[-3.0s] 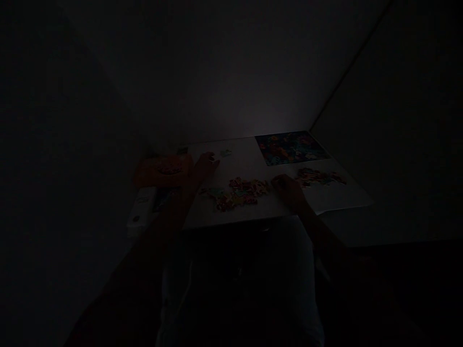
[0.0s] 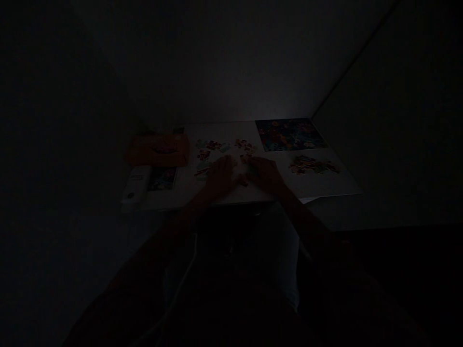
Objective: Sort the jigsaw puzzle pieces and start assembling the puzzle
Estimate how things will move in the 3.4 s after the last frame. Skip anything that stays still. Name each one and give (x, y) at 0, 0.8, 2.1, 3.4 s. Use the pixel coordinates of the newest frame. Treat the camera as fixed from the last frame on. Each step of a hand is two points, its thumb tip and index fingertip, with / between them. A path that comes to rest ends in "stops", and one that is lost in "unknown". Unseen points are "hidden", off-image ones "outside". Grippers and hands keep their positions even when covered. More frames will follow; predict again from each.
left hand: (240, 176)/(230, 158) (222, 167)/(223, 161) (212, 189)/(215, 180) (223, 187)/(213, 171)
right hand: (248, 173)/(246, 161) (252, 167)/(251, 159) (250, 179)/(246, 173) unknown

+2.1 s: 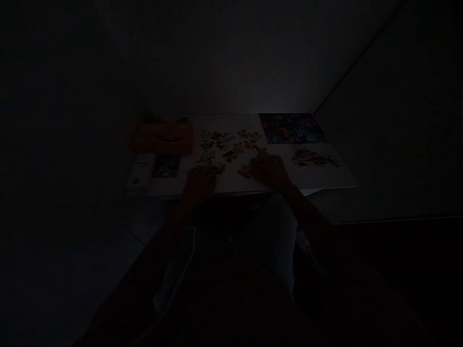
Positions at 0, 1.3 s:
left hand: (215, 177)/(218, 169) (225, 176)/(216, 160)

